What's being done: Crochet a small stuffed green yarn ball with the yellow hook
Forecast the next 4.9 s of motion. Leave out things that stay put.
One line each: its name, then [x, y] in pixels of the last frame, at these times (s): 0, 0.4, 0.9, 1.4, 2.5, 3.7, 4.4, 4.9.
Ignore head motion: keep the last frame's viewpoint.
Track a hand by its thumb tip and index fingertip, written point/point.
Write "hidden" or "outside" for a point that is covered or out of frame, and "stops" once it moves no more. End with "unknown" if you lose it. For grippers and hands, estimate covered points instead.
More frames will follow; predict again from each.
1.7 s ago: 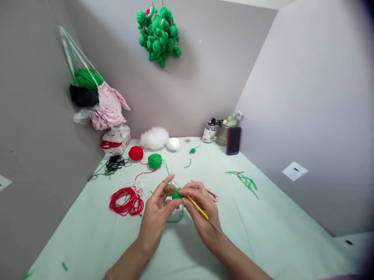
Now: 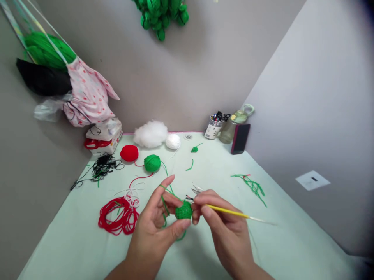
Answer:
small green crocheted ball: [183, 211] [175, 195] [176, 196] [178, 197] [174, 196] [177, 201] [177, 198] [180, 201]
yellow crochet hook: [225, 211] [214, 207] [202, 214] [209, 183] [212, 229] [221, 187] [214, 182] [211, 182]
left hand: [186, 213]/[171, 177] [177, 194]/[168, 171] [179, 197]/[170, 176] [180, 197]/[178, 176] [175, 199]/[174, 181] [179, 196]/[178, 176] [177, 191]/[181, 180] [183, 202]/[179, 180]
right hand: [202, 208]/[194, 205] [189, 192]/[180, 187] [188, 194]/[179, 187] [199, 182]/[191, 187] [191, 204]/[180, 205] [205, 188]/[196, 189] [203, 184]/[196, 187] [199, 185]/[191, 189]

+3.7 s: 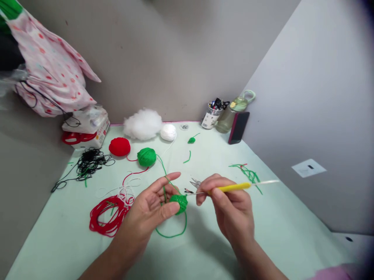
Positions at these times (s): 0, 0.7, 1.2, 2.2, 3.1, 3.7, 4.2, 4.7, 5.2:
small green crocheted ball: [179, 204] [178, 199] [181, 201] [177, 201] [178, 205] [183, 199] [177, 202] [173, 213] [176, 206]
yellow crochet hook: [231, 187] [223, 180] [218, 180] [220, 191] [209, 203] [203, 242] [228, 209] [218, 189] [216, 183]
left hand: [182, 199]/[178, 173] [179, 192]/[182, 178] [186, 202]/[178, 176] [180, 202]/[184, 193] [179, 205]/[183, 185] [184, 195]/[177, 175] [184, 202]/[177, 170] [177, 219]/[183, 182] [177, 202]/[184, 177]
right hand: [212, 188]/[203, 190] [209, 183]/[201, 187] [204, 184]/[194, 188] [199, 194]/[190, 201] [192, 206]/[186, 212] [188, 207]/[179, 212] [201, 203]/[189, 202] [202, 195]/[196, 199] [202, 188]/[196, 192]

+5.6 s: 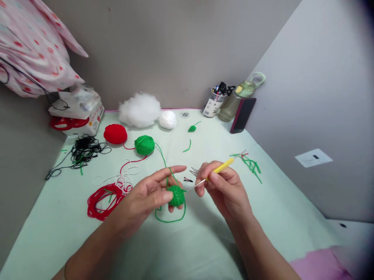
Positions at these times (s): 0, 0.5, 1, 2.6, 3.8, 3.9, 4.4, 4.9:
yellow crochet hook: [220, 169] [212, 194] [217, 180] [209, 238] [225, 172] [224, 170] [218, 177] [220, 173]
left hand: [175, 192]/[185, 169] [186, 200]/[170, 152] [186, 200]/[174, 155] [184, 185]/[185, 164] [176, 185]/[189, 172] [180, 192]/[186, 169] [189, 200]/[183, 166] [187, 202]/[186, 169]
right hand: [208, 175]/[201, 182] [187, 195]/[179, 189] [199, 183]/[190, 183] [188, 206]/[179, 207] [210, 176]/[203, 183] [209, 177]/[201, 183] [200, 180]/[190, 184] [203, 179]/[193, 185]

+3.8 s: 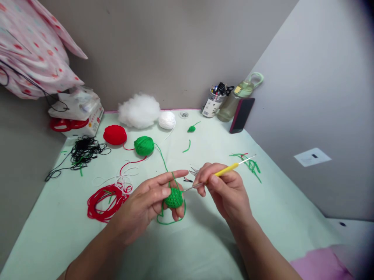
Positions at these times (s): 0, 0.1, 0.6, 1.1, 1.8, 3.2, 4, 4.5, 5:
small green crocheted ball: [173, 198] [176, 193] [177, 193] [178, 195] [179, 187] [181, 195] [176, 193] [181, 193] [174, 198]
yellow crochet hook: [224, 171] [223, 169] [217, 176] [219, 172] [203, 226] [221, 178] [220, 188] [210, 231] [226, 175]
left hand: [175, 185]/[188, 172] [179, 192]/[186, 169] [188, 200]/[182, 166] [187, 202]/[185, 169] [188, 189]/[178, 165] [186, 201]/[183, 166] [184, 197]/[183, 172] [182, 186]/[184, 166] [179, 193]/[187, 172]
right hand: [209, 176]/[202, 183] [208, 176]/[201, 183] [199, 180]/[190, 183] [203, 179]/[193, 185] [185, 197]/[174, 199] [202, 182]/[193, 184] [196, 188]/[184, 192] [192, 203]/[178, 205] [208, 181]/[199, 185]

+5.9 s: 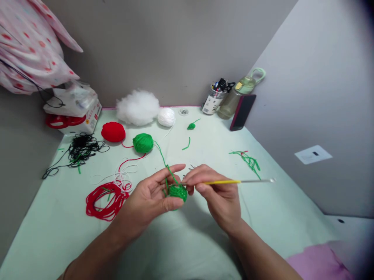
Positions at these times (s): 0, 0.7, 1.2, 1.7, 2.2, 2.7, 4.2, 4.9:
yellow crochet hook: [221, 183] [223, 169] [225, 172] [223, 179] [201, 230] [204, 228] [229, 185] [219, 170]
left hand: [186, 198]/[183, 164] [185, 196]/[180, 164] [182, 197]/[179, 164] [183, 195]/[179, 164] [183, 184]/[176, 159] [185, 185]/[174, 159] [179, 188]/[166, 152] [181, 187]/[184, 167]
right hand: [198, 182]/[189, 184] [207, 176]/[196, 182] [206, 179]/[196, 184] [202, 184]/[191, 190] [184, 201]/[171, 206] [186, 198]/[175, 196] [200, 182]/[194, 182] [199, 174]/[193, 176]

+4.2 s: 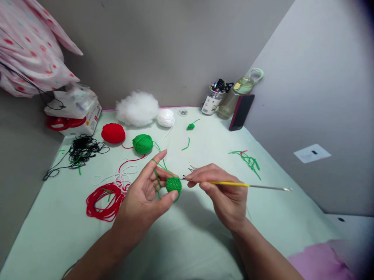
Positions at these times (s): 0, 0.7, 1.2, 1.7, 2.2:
small green crocheted ball: [174, 186] [178, 189] [178, 188] [177, 187] [180, 191]
yellow crochet hook: [227, 184] [217, 169] [225, 165] [228, 170] [211, 182]
left hand: [178, 187]/[165, 152] [180, 187]/[183, 167] [181, 185]/[184, 171] [180, 183]/[182, 172] [184, 191]/[171, 153]
right hand: [198, 181]/[192, 181] [198, 173]/[192, 175] [205, 164]/[197, 167] [204, 169]/[197, 172] [187, 183]/[180, 182]

